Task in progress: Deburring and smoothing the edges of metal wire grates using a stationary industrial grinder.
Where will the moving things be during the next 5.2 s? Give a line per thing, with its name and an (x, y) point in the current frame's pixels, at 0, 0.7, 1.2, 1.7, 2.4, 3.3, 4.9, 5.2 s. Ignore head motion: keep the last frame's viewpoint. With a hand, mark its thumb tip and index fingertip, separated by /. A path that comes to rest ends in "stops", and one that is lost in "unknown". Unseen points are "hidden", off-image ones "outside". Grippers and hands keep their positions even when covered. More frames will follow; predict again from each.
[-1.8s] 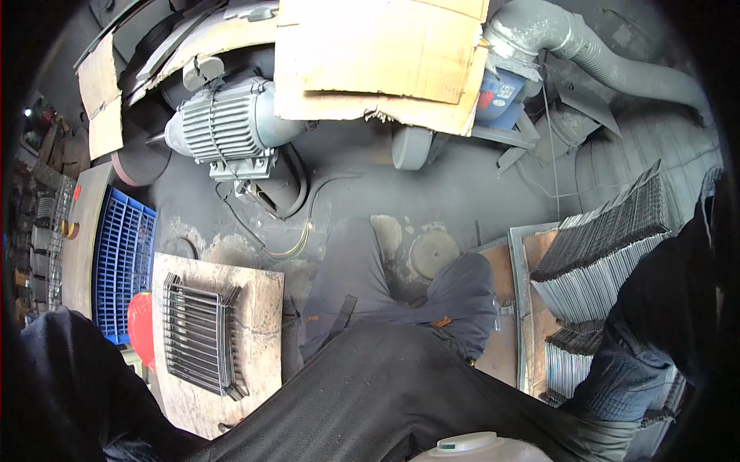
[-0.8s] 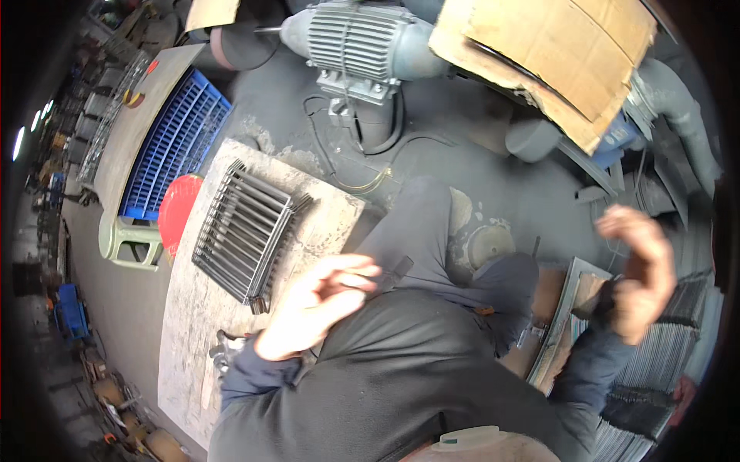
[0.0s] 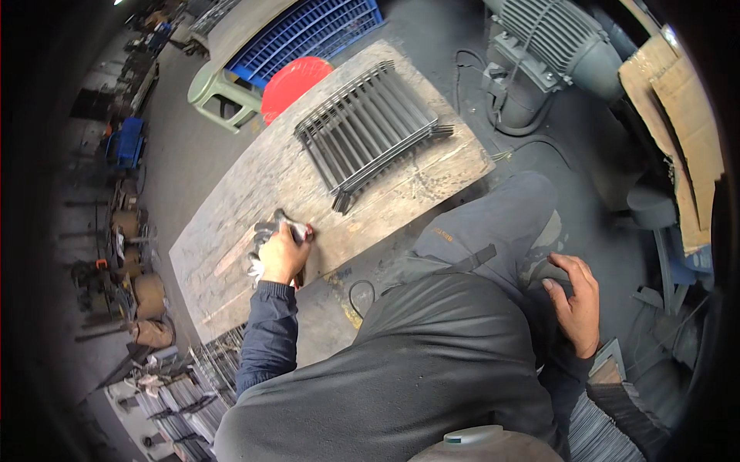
white work glove with red cuff: (284, 229) (424, 216) (618, 267) (598, 266) (600, 252) (616, 266) hidden hidden
white work glove with red cuff: (257, 268) (257, 268) (257, 268) (257, 268) (257, 268) (257, 268) (259, 254) (507, 224)
left hand: (307, 241)/(286, 232) (416, 209)/(402, 187) (566, 248)/(576, 228) (574, 254)/(577, 250) (580, 273)/(571, 264) (572, 299)/(563, 288) (257, 255)/(255, 253) (494, 218)/(494, 206)
right hand: (550, 283)/(557, 258) (471, 297)/(499, 222) (580, 255)/(588, 263) (577, 265)/(591, 264) (569, 253)/(555, 260) (602, 258)/(604, 214) (547, 235)/(548, 181) (520, 249)/(534, 210)

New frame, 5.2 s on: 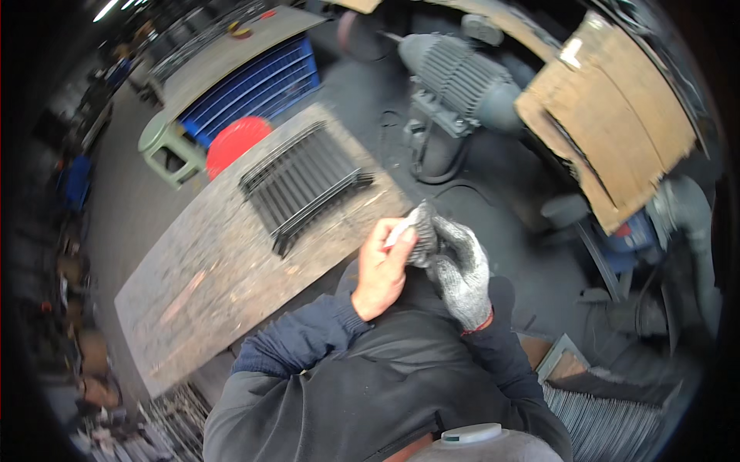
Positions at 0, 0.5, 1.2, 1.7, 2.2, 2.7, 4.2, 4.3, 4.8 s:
white work glove with red cuff: (419, 234) (493, 256) (495, 259) (502, 253) (509, 249) (513, 262) hidden hidden hidden
left hand: (409, 235)/(409, 227) (491, 270)/(502, 256) (485, 282)/(493, 276) (494, 249)/(490, 263) (493, 239)/(504, 256) (507, 246)/(517, 256) (534, 304)/(515, 319) (532, 304)/(514, 322) (505, 281)/(501, 286)
right hand: (436, 257)/(441, 223) (502, 267)/(504, 250) (520, 261)/(527, 249) (495, 272)/(501, 268) (487, 265)/(487, 267) (491, 273)/(492, 272) unknown

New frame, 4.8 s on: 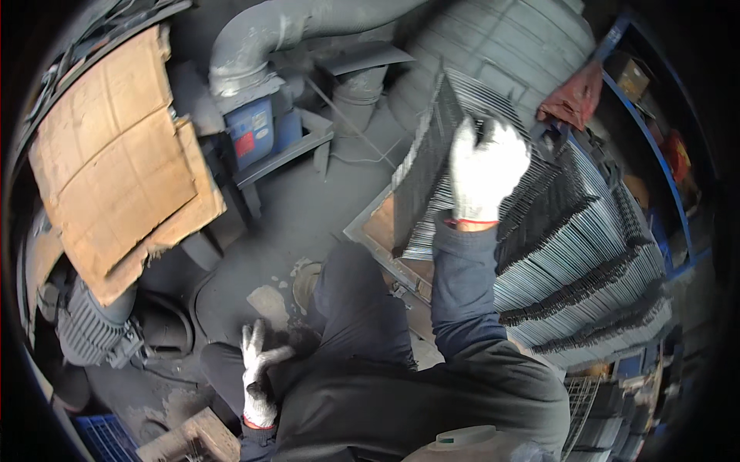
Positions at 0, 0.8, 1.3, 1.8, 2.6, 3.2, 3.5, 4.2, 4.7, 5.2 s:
metal wire grate: outside outside (185, 455) (228, 350) (282, 275) (275, 276) (260, 290) (275, 276) (282, 277) (276, 283)
left hand: (268, 366)/(279, 344) outside outside (192, 389)/(171, 380) (237, 286)/(238, 289) (232, 290)/(234, 293) (221, 298)/(223, 302) (229, 286)/(231, 289) (234, 283)/(236, 286) (229, 289)/(229, 295)
right hand: (467, 119)/(484, 115) (359, 204)/(370, 172) (228, 352)/(202, 317) (238, 303)/(236, 301) (292, 239)/(290, 233) (275, 236)/(277, 233) (263, 251)/(267, 248) (276, 232)/(281, 237) (287, 240)/(289, 236) (284, 254)/(284, 249)

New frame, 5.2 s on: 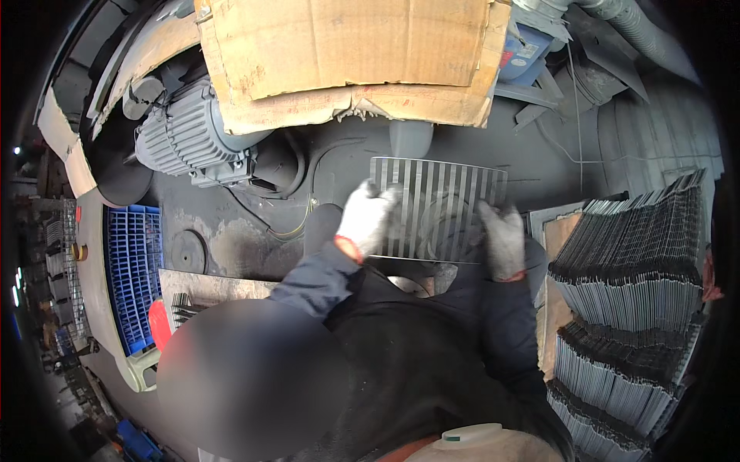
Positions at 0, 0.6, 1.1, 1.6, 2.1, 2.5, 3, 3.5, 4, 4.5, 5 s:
metal wire grate: (437, 210) (448, 211) (440, 211) (421, 204) (336, 232) (382, 236) (412, 217) (391, 196) (376, 202) (399, 215) (412, 212)
left hand: (393, 189)/(387, 193) (405, 192)/(400, 193) (398, 189)/(400, 190) (376, 191)/(379, 191) (298, 228)/(297, 222) (325, 237)/(315, 228) (371, 214)/(358, 207) (357, 194)/(349, 188) (341, 201)/(332, 196) (368, 221)/(362, 193) (363, 224)/(357, 218)
right hand: (478, 201)/(479, 194) (488, 199)/(487, 192) (495, 201)/(487, 195) (475, 200)/(467, 193) (391, 211)/(387, 202) (446, 239)/(444, 226) (466, 215)/(472, 204) (432, 180)/(436, 176) (417, 180)/(418, 177) (426, 238)/(429, 213) (475, 240)/(483, 219)

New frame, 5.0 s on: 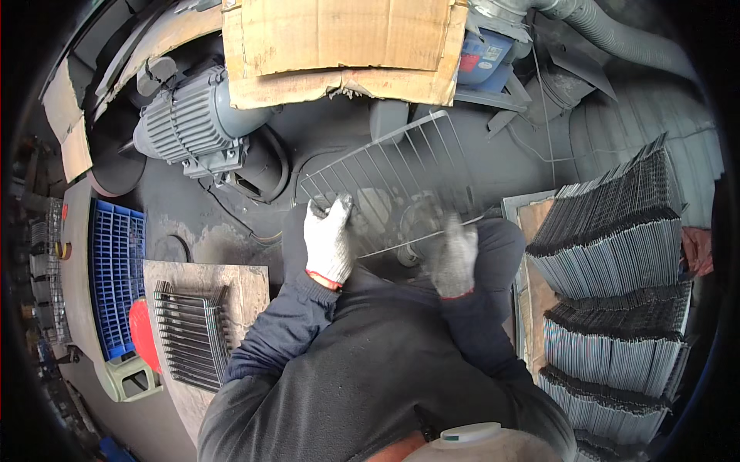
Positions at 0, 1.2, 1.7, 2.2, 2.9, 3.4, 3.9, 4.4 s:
metal wire grate: (391, 187) (410, 190) (407, 191) (406, 194) (354, 192) (354, 216) (412, 189) (343, 198)
left hand: (346, 198)/(341, 195) (377, 176)/(366, 181) (373, 176)/(372, 175) (366, 168)/(368, 174) (316, 172)/(319, 180) (313, 212)/(311, 207) (382, 174)/(377, 170) (309, 187)/(306, 185)
right hand: (450, 212)/(456, 195) (446, 175)/(446, 174) (447, 171)/(442, 169) (455, 188)/(448, 179) (401, 178)/(396, 174) (405, 206)/(401, 195) (451, 182)/(452, 176) (384, 182)/(382, 178)

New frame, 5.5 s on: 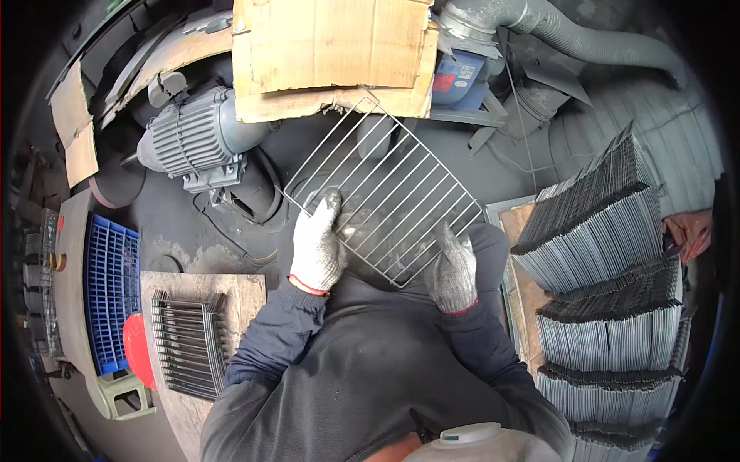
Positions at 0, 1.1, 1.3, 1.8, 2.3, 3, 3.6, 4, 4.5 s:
metal wire grate: (384, 192) (407, 196) (404, 197) (476, 163) (637, 195) (634, 187) (581, 179) stops
metal wire grate: (188, 344) (188, 344) (188, 344) (188, 344) (188, 344) (188, 344) (188, 344) (184, 332) (342, 228)
left hand: (333, 197)/(338, 190) (360, 207)/(368, 201) (366, 213)/(371, 204) (386, 246)/(389, 228) (192, 259)/(187, 244) (138, 318)/(137, 324) (153, 332)/(149, 323) (135, 325)/(135, 323) (305, 199)/(274, 169)
right hand: (443, 226)/(444, 213) (461, 224)/(453, 210) (464, 214)/(456, 201) (558, 197)/(547, 178) (671, 216)/(670, 185) (651, 209)/(663, 196) (549, 226)/(573, 199) (412, 242)/(417, 207) (390, 207)/(386, 205)

